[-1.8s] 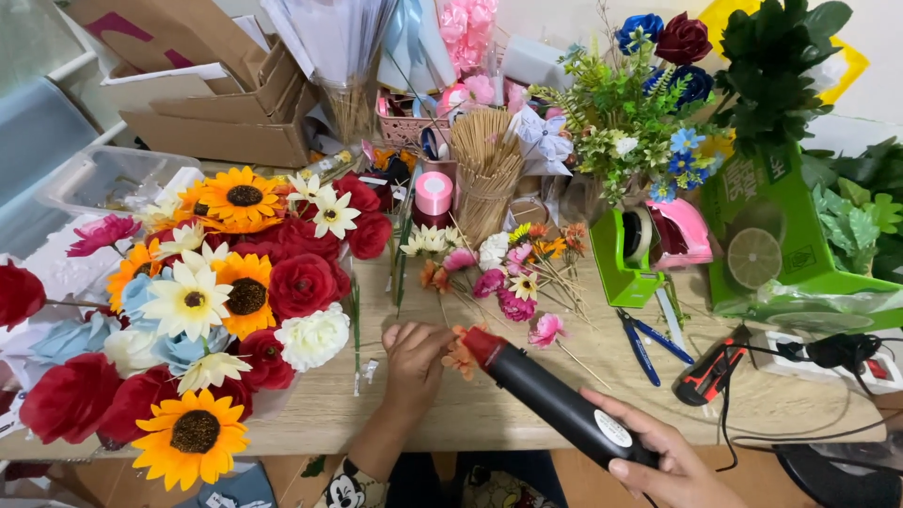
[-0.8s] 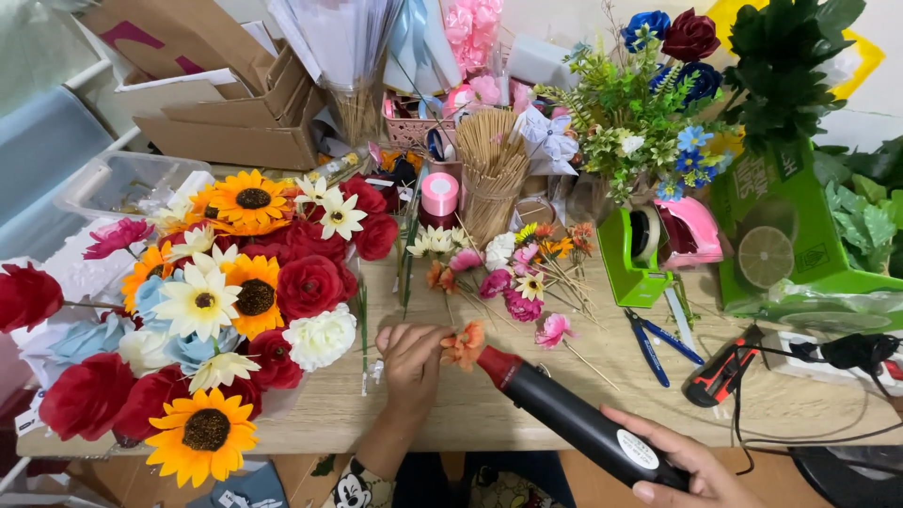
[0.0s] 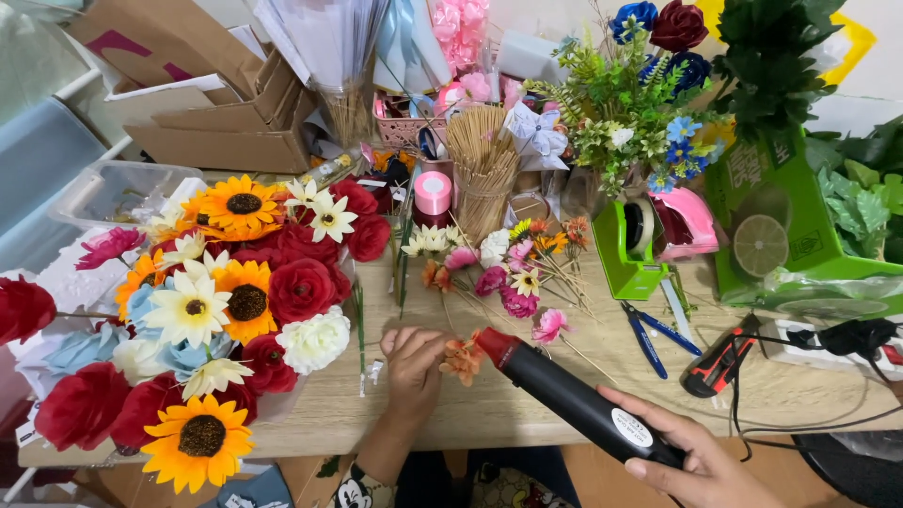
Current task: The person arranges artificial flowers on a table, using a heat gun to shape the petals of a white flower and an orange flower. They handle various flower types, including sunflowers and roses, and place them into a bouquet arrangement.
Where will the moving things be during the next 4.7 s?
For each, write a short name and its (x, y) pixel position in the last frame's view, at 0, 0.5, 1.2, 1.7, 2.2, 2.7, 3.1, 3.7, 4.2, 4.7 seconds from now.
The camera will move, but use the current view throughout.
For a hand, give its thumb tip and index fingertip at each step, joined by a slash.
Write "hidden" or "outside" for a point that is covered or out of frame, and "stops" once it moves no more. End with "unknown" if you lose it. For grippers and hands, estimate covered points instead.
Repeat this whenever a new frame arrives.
black heat gun with red nozzle: (576, 399) (580, 393) (568, 391) (582, 397) (576, 403) (568, 386) (571, 398) (570, 387) (567, 382) (531, 405)
orange artificial flower sprig: (461, 358) (459, 358) (466, 370) (463, 364) (458, 360) (465, 364) (455, 346) (443, 334) (438, 327) (435, 310)
left hand: (440, 341)/(458, 341) (441, 347)/(456, 342) (448, 357)/(463, 351) (445, 358)/(461, 350) (446, 357)/(460, 348) (449, 358)/(463, 349) (438, 346)/(449, 342) (440, 335)/(439, 327) (433, 325)/(428, 311) (437, 321)/(427, 311)
right hand: (623, 459)/(602, 388) (629, 457)/(606, 382) (623, 452)/(597, 380) (637, 457)/(609, 385) (630, 459)/(600, 389) (623, 448)/(599, 377) (624, 459)/(605, 386) (615, 458)/(600, 381) (612, 453)/(600, 377) (581, 469)/(558, 393)

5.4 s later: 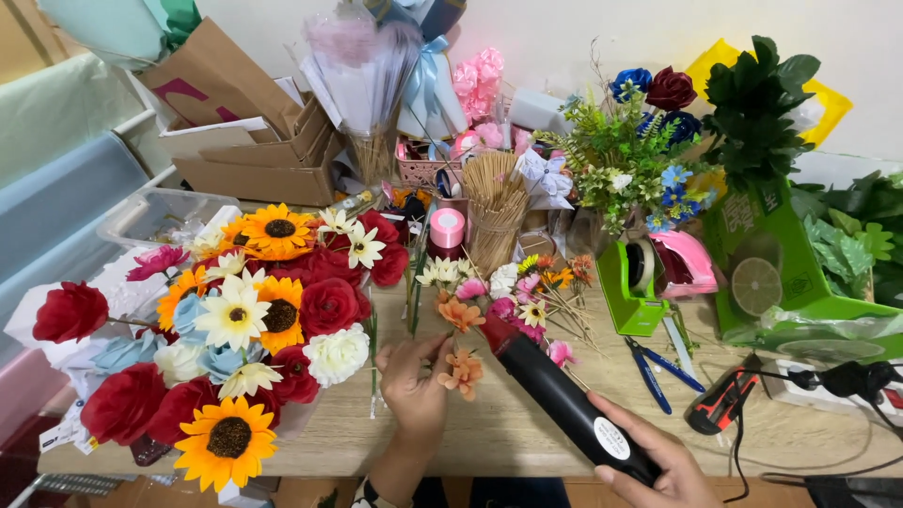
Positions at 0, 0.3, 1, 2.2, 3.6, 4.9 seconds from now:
black heat gun with red nozzle: (567, 404) (565, 407) (592, 394) (535, 402) (532, 406) (556, 405)
orange artificial flower sprig: (460, 351) (470, 350) (478, 319) (454, 310) (458, 314) (455, 348)
left hand: (450, 342)/(446, 342) (462, 345)/(459, 335) (457, 332)/(455, 311) (454, 334)/(456, 330) (450, 341)/(454, 332) (443, 357)/(448, 345)
right hand: (598, 471)/(593, 397) (600, 474)/(590, 401) (629, 470)/(622, 395) (561, 472)/(560, 401) (563, 478)/(558, 405) (593, 465)/(579, 399)

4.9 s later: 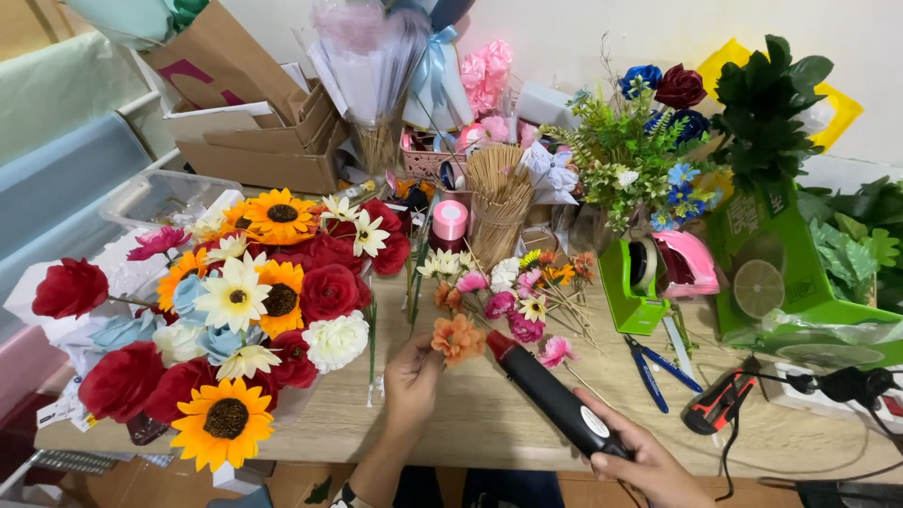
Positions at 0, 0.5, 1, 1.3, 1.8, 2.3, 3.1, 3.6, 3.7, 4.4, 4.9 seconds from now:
black heat gun with red nozzle: (556, 399) (516, 354) (513, 333) stops
orange artificial flower sprig: (457, 339) (464, 373) (483, 375) (491, 381) (494, 386) (499, 399) (502, 407) (500, 420) (498, 423) (482, 397) (480, 390)
left hand: (444, 347)/(449, 335) (433, 368)/(449, 361) (460, 368)/(469, 367) (467, 371)/(477, 371) (470, 380)/(481, 377) (481, 390)/(488, 388) (487, 398)/(499, 402) (488, 404)/(489, 418) (488, 408)/(489, 422) (464, 387)/(473, 386) (462, 384)/(471, 383)
right hand: (591, 460)/(579, 394) (544, 399)/(536, 348) (503, 405)/(493, 380) (507, 416)/(501, 395) (498, 441)/(496, 392) (528, 421)/(491, 381) (539, 376)/(487, 358) (500, 397)/(476, 358) (494, 401)/(468, 362) (491, 379)/(478, 348) (495, 369)/(488, 340)

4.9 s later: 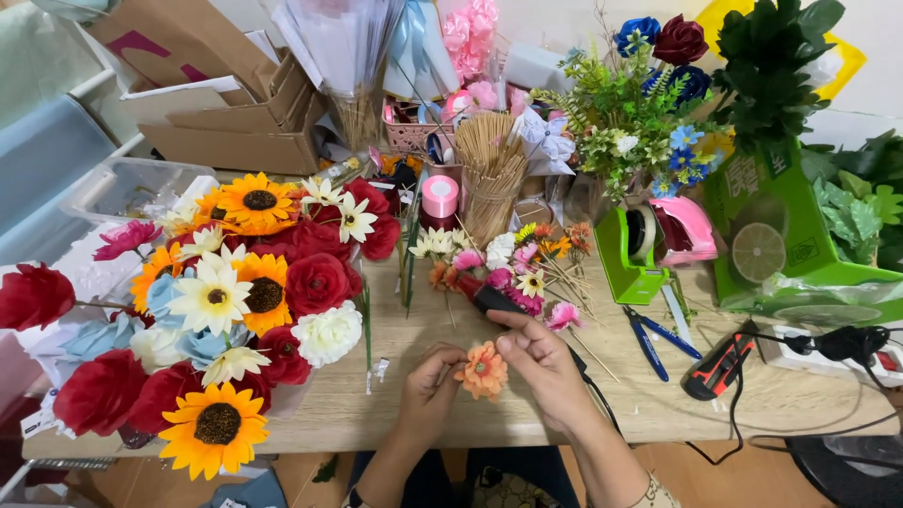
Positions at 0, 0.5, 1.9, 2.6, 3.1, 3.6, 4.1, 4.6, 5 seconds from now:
black heat gun with red nozzle: (504, 306) (504, 306) (504, 306) (504, 306) (504, 306) (504, 306) (519, 321) (521, 326) (571, 361)
orange artificial flower sprig: (481, 370) (479, 360) (454, 343) (476, 333) (473, 327) (478, 338) (468, 340) (451, 335) (437, 329)
left hand: (463, 365)/(471, 363) (461, 360)/(472, 354) (467, 361)/(437, 327) (473, 368)/(473, 355) (465, 359)/(472, 352) (471, 371)/(475, 366) (457, 365)/(461, 363) (438, 362)/(441, 355) (421, 349)/(423, 339)
right hand: (497, 348)/(487, 318) (496, 344)/(491, 312) (477, 360)/(509, 299) (478, 362)/(512, 295) (480, 359)/(513, 291) (484, 357)/(509, 292) (536, 341)/(542, 307) (540, 364)/(551, 324) (611, 408)/(572, 389)

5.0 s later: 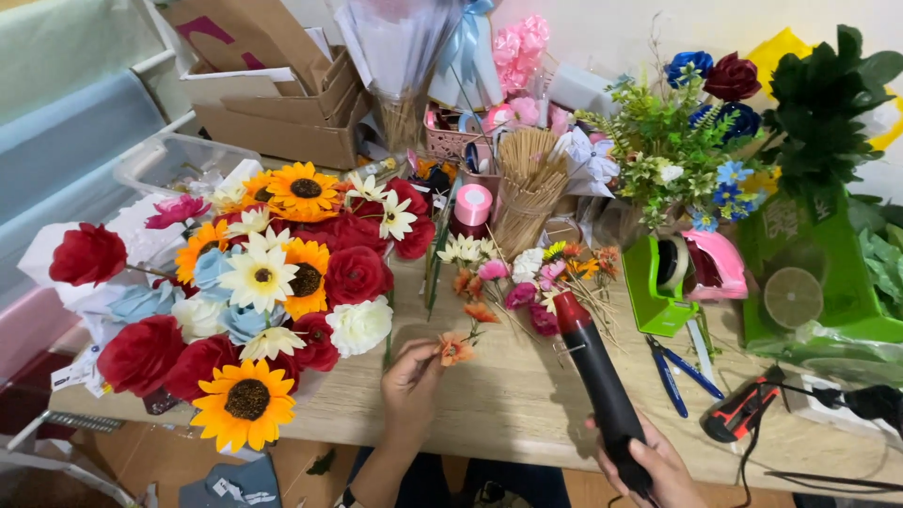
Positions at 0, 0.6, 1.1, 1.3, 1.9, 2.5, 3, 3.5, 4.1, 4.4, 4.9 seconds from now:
black heat gun with red nozzle: (601, 388) (571, 419) (576, 415) (573, 421) (574, 411) (554, 412) (541, 416) (533, 412) (531, 409) (559, 416) (570, 410)
orange artificial flower sprig: (461, 339) (476, 334) (487, 341) (489, 343) (496, 350) (495, 312) (493, 306) (489, 295) (503, 289) (517, 294) (544, 303)
left hand: (443, 357)/(447, 347) (449, 346)/(451, 337) (465, 347)/(469, 341) (465, 345)/(470, 338) (476, 351)/(482, 346) (476, 339)/(464, 310) (476, 331)/(454, 305) (476, 317)/(463, 312) (489, 323)/(463, 301) (501, 323)/(466, 285) (524, 332)/(492, 296)
right hand: (631, 442)/(590, 416) (648, 490)/(594, 417) (646, 478)/(596, 411) (645, 479)/(600, 420) (637, 463)/(605, 412) (593, 473)/(582, 414) (576, 477)/(571, 420) (553, 474)/(558, 417) (563, 469)/(558, 410) (575, 477)/(585, 425) (571, 477)/(589, 424)

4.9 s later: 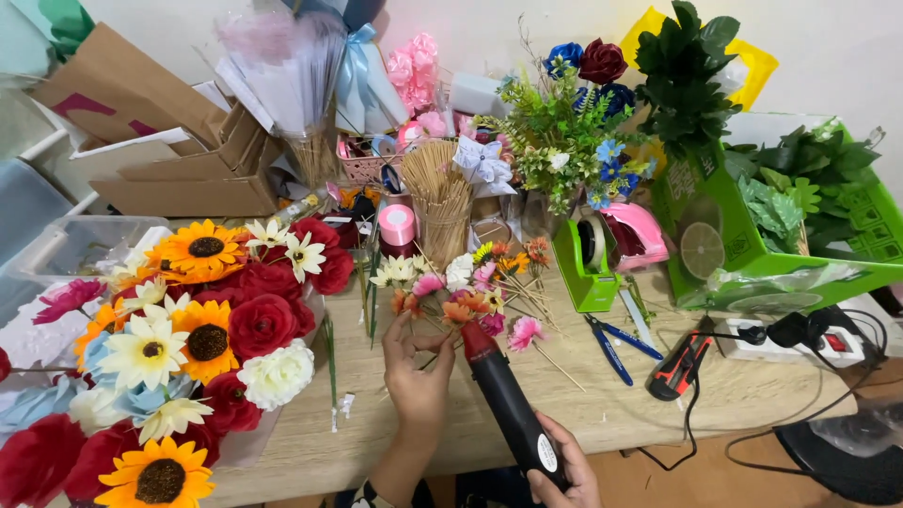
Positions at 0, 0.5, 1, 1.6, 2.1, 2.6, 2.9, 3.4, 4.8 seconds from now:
black heat gun with red nozzle: (514, 406) (508, 412) (510, 410) (506, 413) (505, 417) (512, 413) (533, 398) (478, 374) (460, 367)
orange artificial flower sprig: (463, 309) (456, 308) (453, 308) (446, 319) (439, 317) (438, 322) (422, 333) (408, 354) (444, 383)
left hand: (450, 342)/(410, 314) (448, 342)/(413, 318) (443, 342)/(437, 323) (435, 341)/(441, 333) (433, 343)/(436, 335) (427, 348)/(430, 341) (408, 354)/(411, 341) (396, 374)/(401, 357) (416, 389)/(429, 389)
right hand: (525, 472)/(535, 416) (525, 473)/(534, 416) (526, 474)/(536, 419) (519, 477)/(530, 421) (521, 481)/(530, 424) (550, 495)/(543, 416) (556, 456)/(550, 395) (500, 393)/(495, 348) (456, 400)/(445, 396)

